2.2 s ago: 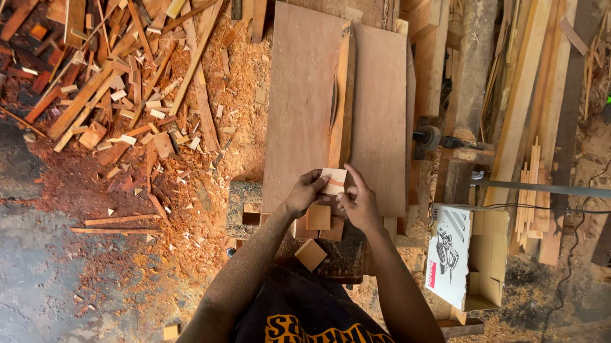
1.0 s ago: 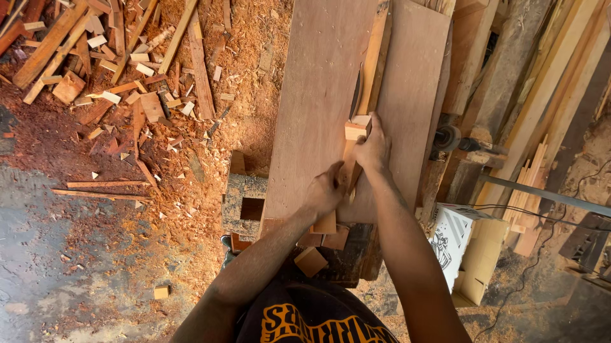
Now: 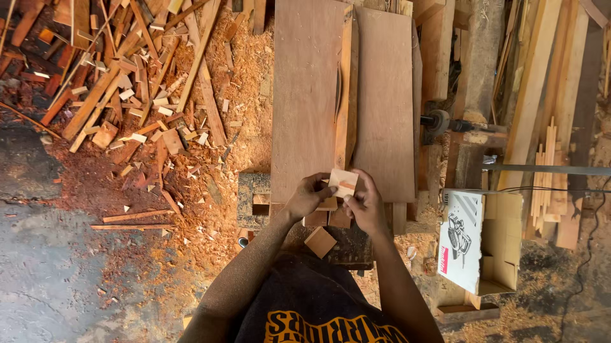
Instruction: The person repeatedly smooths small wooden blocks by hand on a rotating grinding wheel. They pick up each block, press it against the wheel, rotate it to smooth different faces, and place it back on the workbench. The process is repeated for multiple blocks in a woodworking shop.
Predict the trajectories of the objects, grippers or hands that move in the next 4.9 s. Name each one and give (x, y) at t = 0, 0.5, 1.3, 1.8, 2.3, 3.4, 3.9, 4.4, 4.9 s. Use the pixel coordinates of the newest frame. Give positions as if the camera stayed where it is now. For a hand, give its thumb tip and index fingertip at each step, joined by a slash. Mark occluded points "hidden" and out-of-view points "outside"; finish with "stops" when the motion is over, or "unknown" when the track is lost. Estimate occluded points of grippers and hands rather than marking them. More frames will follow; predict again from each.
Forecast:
small wooden block: (343, 183) (330, 190) (334, 122) (338, 101) (347, 144) (309, 92) (333, 196) (488, 234) hidden
left hand: (333, 191)/(333, 181) (327, 181)/(330, 184) (336, 154)/(333, 125) (320, 182)/(320, 177) (308, 191)/(309, 190) (301, 95)/(297, 92) (322, 186)/(324, 184) (312, 182)/(305, 174) (265, 169)/(267, 165)
right hand: (346, 196)/(355, 171) (344, 199)/(338, 167) (339, 131)/(346, 108) (343, 108)/(350, 84) (349, 150)/(355, 127) (351, 191)/(354, 177) (332, 202)/(341, 180) (472, 236)/(476, 238) (361, 220)/(367, 213)

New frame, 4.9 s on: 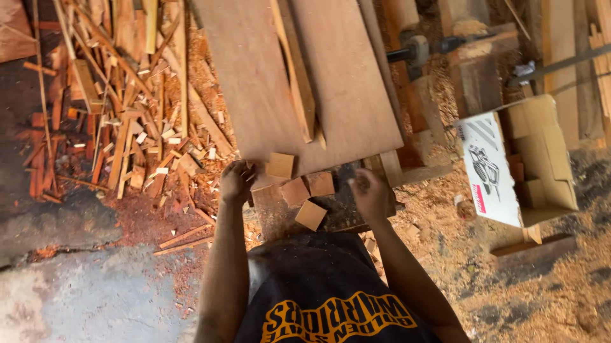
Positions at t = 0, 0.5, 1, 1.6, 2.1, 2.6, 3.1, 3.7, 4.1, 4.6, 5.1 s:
small wooden block: (320, 183) (324, 197) (308, 176) (299, 141) (291, 107) (282, 84) (284, 75) (311, 162) (310, 160) (305, 160) (297, 122)
small wooden block: (280, 166) (287, 182) (316, 200) stops
left hand: (241, 166)/(242, 161) (286, 194)/(282, 166) (302, 177)/(308, 176) (297, 152)/(300, 152) (305, 141)/(287, 121) (286, 141)/(266, 126) (281, 168)/(269, 155) (307, 163)/(304, 162) (295, 165)/(305, 165) (306, 151)/(311, 145) (302, 161)/(291, 136)
right hand: (351, 183)/(357, 175) (323, 208)/(325, 181) (317, 194)/(322, 153) (305, 152)/(304, 122) (293, 118)/(292, 87) (291, 93)/(285, 63) (292, 84)/(287, 55) (312, 172)/(314, 141) (312, 177)/(330, 157) (310, 173)/(294, 139) (305, 134)/(304, 104)

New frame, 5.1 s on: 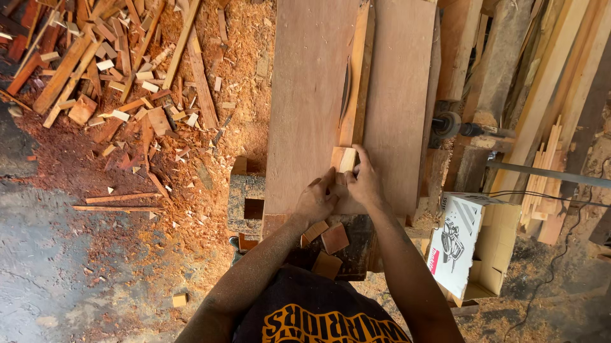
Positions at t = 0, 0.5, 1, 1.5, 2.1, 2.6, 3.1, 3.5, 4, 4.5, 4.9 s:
small wooden block: (344, 159) (346, 119) (351, 109) (350, 200) (358, 214) (355, 209) (347, 187) (344, 150) (351, 117) (352, 162) (354, 211)
left hand: (333, 197)/(330, 168) (343, 156)/(330, 123) (317, 188)/(306, 169) (341, 196)/(337, 188) (342, 216)/(338, 209) (342, 207)/(345, 203) (334, 184)/(335, 177) (347, 185)/(339, 161) (345, 178)/(340, 162) (321, 203)/(321, 192) (345, 213)/(341, 210)
right hand: (348, 174)/(358, 145) (353, 132)/(360, 103) (358, 122)/(366, 95) (351, 216)/(365, 188) (353, 232)/(377, 211) (350, 221)/(373, 213) (356, 201)/(364, 173) (347, 163)/(358, 138) (356, 127)/(365, 101) (356, 174)/(366, 150) (355, 227)/(368, 203)

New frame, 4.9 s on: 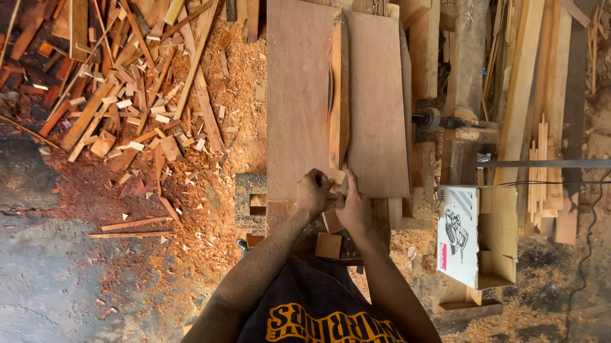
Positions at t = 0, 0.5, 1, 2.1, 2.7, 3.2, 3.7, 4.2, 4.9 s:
small wooden block: (337, 179) (329, 182) (330, 188) (326, 100) (331, 180) (353, 196) (477, 239) hidden hidden
small wooden block: (308, 209) (308, 209) (308, 209) (308, 209) (308, 209) (308, 209) (308, 209) (311, 206) (319, 195)
left hand: (329, 182)/(326, 181) (325, 195)/(332, 192) (322, 181)/(328, 181) (320, 176)/(321, 162) (320, 179)/(319, 178) (328, 216)/(327, 211) (212, 207)/(195, 197) (314, 221)/(299, 195) (314, 196)/(312, 192)
right hand: (340, 194)/(348, 168) (329, 209)/(346, 195) (341, 197)/(338, 169) (330, 107)/(338, 85) (336, 194)/(342, 169) (354, 210)/(372, 191) (471, 241)/(475, 243) (368, 223)/(374, 216) (321, 210)/(333, 179)

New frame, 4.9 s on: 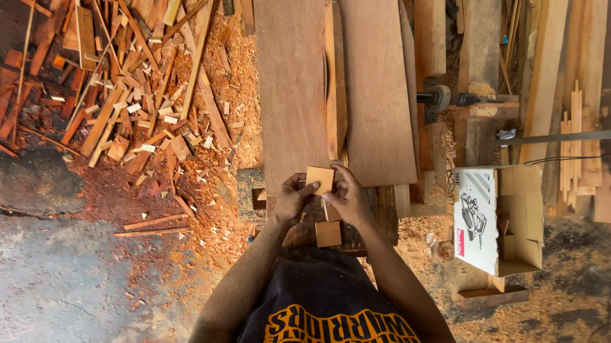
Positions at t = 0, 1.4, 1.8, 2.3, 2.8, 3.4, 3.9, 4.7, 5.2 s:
small wooden block: (320, 180) (309, 75) (317, 78) (319, 174) (332, 195) (326, 187) (323, 174) (313, 98) (311, 78)
left hand: (315, 182)/(314, 178) (316, 162)/(303, 145) (302, 180)/(292, 167) (323, 178)/(317, 169) (321, 189)/(318, 184) (322, 179)/(328, 177) (326, 172)/(324, 162) (331, 137)/(313, 114) (300, 159)/(285, 142)
right hand: (323, 195)/(334, 164) (328, 97)/(331, 68) (331, 92)/(334, 66) (332, 190)/(337, 159) (331, 204)/(348, 178) (330, 200)/(341, 186) (335, 187)/(334, 156) (332, 118)/(333, 92) (332, 95)/(332, 71)

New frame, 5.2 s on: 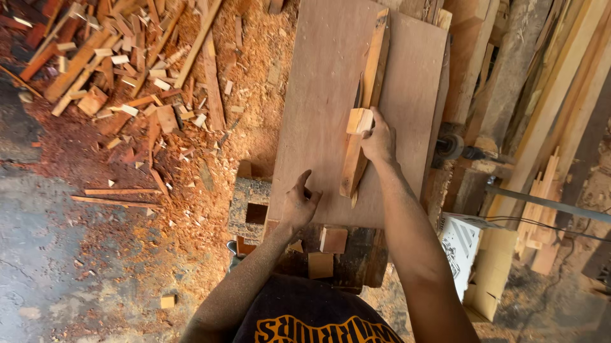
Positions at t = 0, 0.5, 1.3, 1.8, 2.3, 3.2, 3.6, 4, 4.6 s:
small wooden block: (360, 121) (343, 197) (339, 238) (362, 225) (354, 223) (347, 159) (356, 131) (365, 124) (338, 214)
small wooden wedge offcut: hidden hidden (329, 226) (306, 206) hidden hidden hidden hidden hidden
left hand: (320, 194)/(307, 169) (323, 203)/(319, 192) (336, 238)/(328, 228) (316, 218)/(304, 213) (341, 219)/(347, 216) (344, 191)/(339, 168) (348, 185)/(341, 162) (328, 221)/(325, 201) (329, 208)/(332, 204)
right hand: (369, 134)/(375, 109) (348, 213)/(345, 181) (339, 256)/(356, 230) (353, 242)/(375, 225) (357, 237)/(373, 224) (350, 169)/(361, 146) (361, 140)/(373, 116) (367, 134)/(377, 110) (339, 227)/(352, 203)

